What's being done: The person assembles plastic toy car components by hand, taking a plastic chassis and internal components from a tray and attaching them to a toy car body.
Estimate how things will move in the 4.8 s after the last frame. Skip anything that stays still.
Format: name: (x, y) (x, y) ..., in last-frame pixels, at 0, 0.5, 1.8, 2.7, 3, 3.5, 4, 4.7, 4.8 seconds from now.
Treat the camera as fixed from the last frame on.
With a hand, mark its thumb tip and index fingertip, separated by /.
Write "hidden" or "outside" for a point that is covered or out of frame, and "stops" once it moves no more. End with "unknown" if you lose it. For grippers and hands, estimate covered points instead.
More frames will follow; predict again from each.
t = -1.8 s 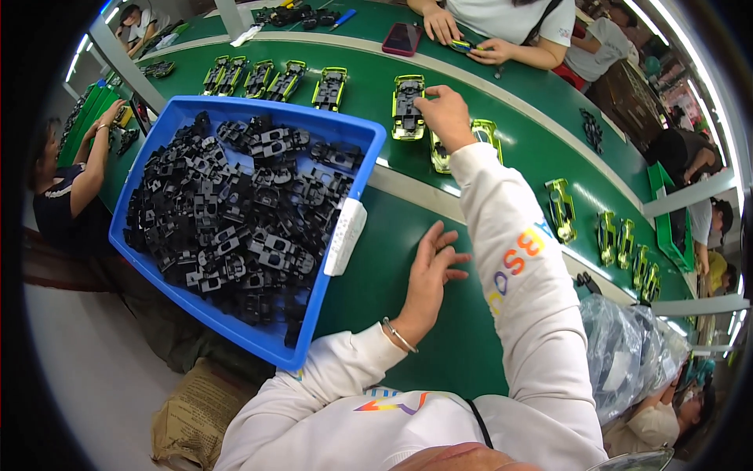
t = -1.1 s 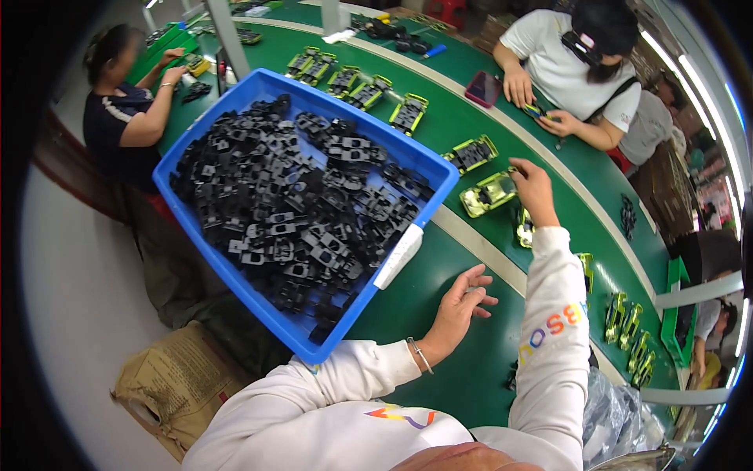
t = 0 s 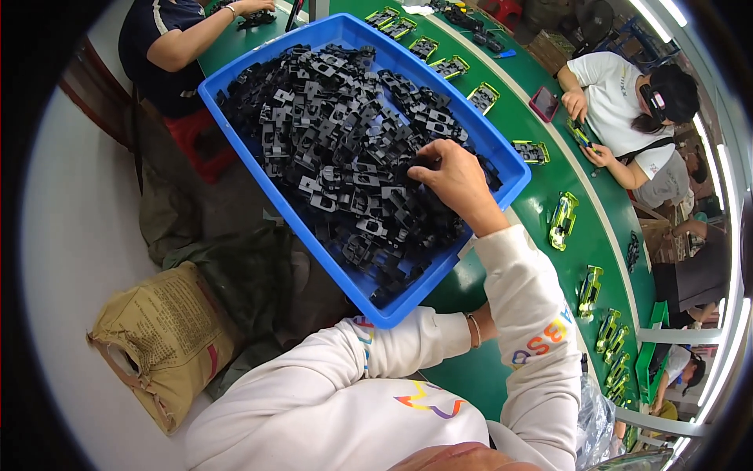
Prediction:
lime green toy car body: (524, 289) (520, 287) (508, 269) (508, 268) (511, 275) (518, 275) (518, 284) stops
black plastic chassis: (424, 165) (542, 242) (511, 330) (500, 334) (551, 330) (532, 283) (542, 293) (532, 287) (533, 288)
left hand: (525, 287)/(536, 286) (512, 256)/(527, 263) (505, 243)/(521, 252) (505, 241)/(520, 250) (507, 248)/(524, 253) (509, 260)/(530, 268) (515, 265)/(536, 273) (527, 285)/(534, 280) (528, 290)/(534, 280)
right hand: (416, 170)/(429, 155) (572, 232)/(568, 224) (518, 348)/(522, 344) (498, 354)/(515, 338) (536, 343)/(555, 330) (518, 305)/(541, 293) (536, 309)/(550, 297) (522, 312)/(538, 300) (522, 314)/(539, 301)

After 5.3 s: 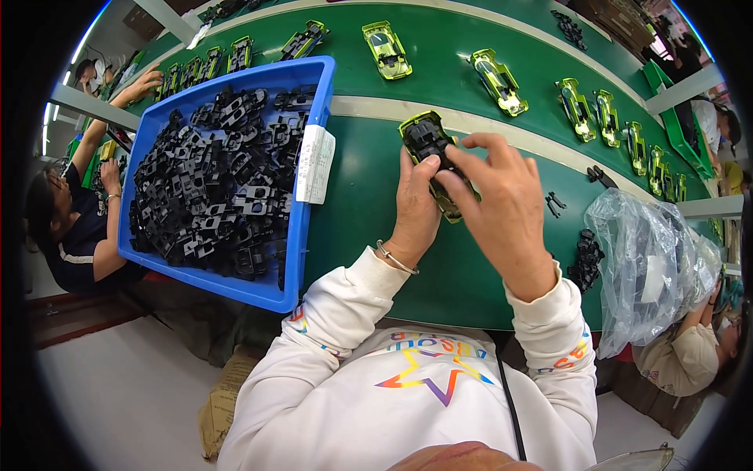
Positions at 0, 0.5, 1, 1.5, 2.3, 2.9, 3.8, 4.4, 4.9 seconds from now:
lime green toy car body: (438, 165) (458, 182) (446, 162) (452, 171) (456, 165) (454, 158) (453, 162) (448, 168) (419, 74)
black plastic chassis: (435, 157) (457, 175) (445, 157) (451, 166) (454, 160) (453, 150) (451, 155) (448, 163) (417, 70)
small black plastic seat piece: hidden hidden (524, 211) (524, 211) (487, 181) (472, 165) (454, 154) (444, 156) hidden
left hand: (431, 157)/(435, 137) (459, 178)/(454, 148) (445, 152)/(447, 133) (455, 162)/(455, 142) (445, 155)/(453, 133) (456, 173)/(443, 124) (450, 168)/(442, 124) (440, 171)/(443, 141) (417, 142)/(410, 126)
right hand: (454, 176)/(458, 147) (442, 141)/(439, 141) (565, 162)/(565, 147) (549, 224)/(553, 210) (497, 170)/(489, 159) (492, 159)/(486, 158) (471, 162)/(476, 145) (457, 162)/(459, 157) (427, 67)/(434, 64)

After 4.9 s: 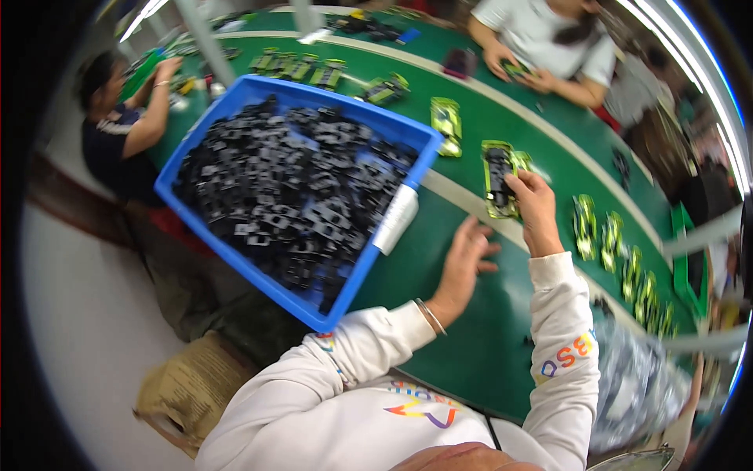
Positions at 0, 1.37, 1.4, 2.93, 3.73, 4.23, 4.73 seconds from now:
lime green toy car body: (500, 179) (472, 133) stops
lime green toy car body: (522, 164) (510, 259) (514, 261) (474, 246) (475, 244) (472, 250) (477, 250)
black plastic chassis: (500, 175) (472, 132) stops
black plastic chassis: hidden hidden hidden (525, 292) (495, 249) (502, 259) (497, 257)
left hand: (480, 237)/(475, 219) (478, 227)/(496, 225) (477, 228)/(496, 224) (469, 221)/(488, 222) (464, 225)/(500, 227) (475, 234)/(501, 237) (496, 259)/(505, 240)
right hand: (507, 176)/(512, 173) (436, 203)/(432, 169) (415, 196)/(409, 165) (521, 311)/(539, 287) (492, 278)/(504, 254) (498, 280)/(507, 258) (495, 291)/(506, 270)

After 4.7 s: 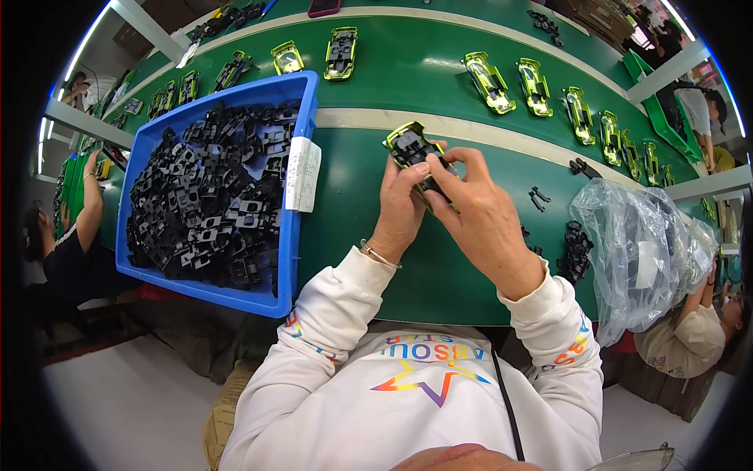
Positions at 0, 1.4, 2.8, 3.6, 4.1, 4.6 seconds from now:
lime green toy car body: (421, 162) (449, 195) (441, 170) (437, 171) (445, 172) (446, 174)
black plastic chassis: (421, 159) (448, 189) (441, 164) (436, 166) (444, 168) (446, 168)
small black plastic seat piece: hidden hidden (552, 160) (437, 161) stops
left hand: (420, 162)/(425, 139) (440, 182)/(451, 158) (424, 152)/(434, 137) (426, 157)/(435, 140) (428, 163)/(441, 142) (431, 170)/(441, 142)
right hand: (435, 196)/(436, 168) (436, 151)/(433, 158) (548, 171)/(550, 155) (448, 170)/(450, 167) (463, 179)/(448, 159) (459, 172)/(460, 148)

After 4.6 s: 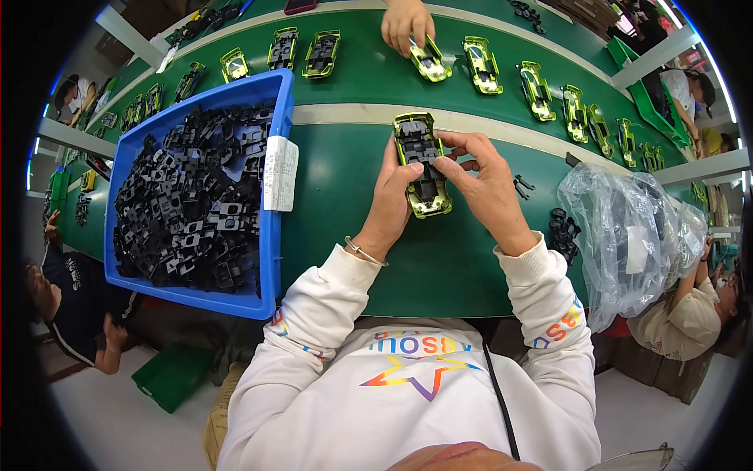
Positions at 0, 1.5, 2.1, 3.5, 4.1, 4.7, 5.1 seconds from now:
lime green toy car body: (422, 165) (383, 48) (344, 49) stops
lime green toy car body: (481, 65) (481, 65) (373, 155) (375, 152) (374, 150) (379, 145) (381, 143)
black plastic chassis: (421, 159) (383, 46) (344, 48) stops
black plastic chassis: hidden hidden hidden (419, 169) (413, 148) (396, 145) (397, 140)
left hand: (410, 162)/(419, 133) (398, 148)/(386, 126) (384, 131)/(403, 124) (365, 135)/(387, 121) stops
right hand: (439, 163)/(438, 138) (393, 58)/(410, 52) (432, 139)/(431, 99) (428, 187)/(428, 143) (426, 172)/(416, 137) (413, 167)/(414, 131) (405, 166)/(414, 137)

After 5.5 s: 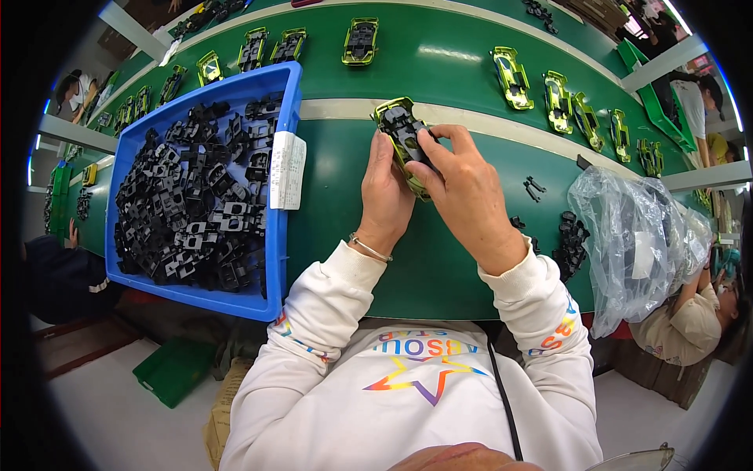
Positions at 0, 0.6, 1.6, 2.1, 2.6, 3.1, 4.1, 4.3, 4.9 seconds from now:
lime green toy car body: (408, 146) (405, 141) (399, 157) (392, 151) (434, 133) (435, 139) (408, 144) (403, 141) (425, 148)
black plastic chassis: (411, 140) (405, 140) (404, 152) (398, 149) (414, 140) (417, 143) (405, 144) (401, 139) (418, 145)
small black plastic seat piece: (516, 223) (516, 223) (516, 223) (503, 217) (486, 200) (462, 198) (445, 217) (455, 197) (416, 146)
left hand: (377, 138)/(405, 121) (391, 141)/(408, 125) (401, 141)/(407, 128) (400, 136)/(411, 132) (410, 129)/(417, 127) (412, 132)/(417, 126) (380, 129)/(407, 120) (380, 123)/(406, 115) (405, 136)/(418, 124)
right hand: (416, 166)/(426, 139) (418, 171)/(420, 146) (537, 151)/(535, 138) (512, 224)/(510, 210) (500, 194)/(496, 183) (480, 184)/(484, 176) (464, 218)/(463, 210) (469, 203)/(464, 190) (435, 155)/(429, 144)

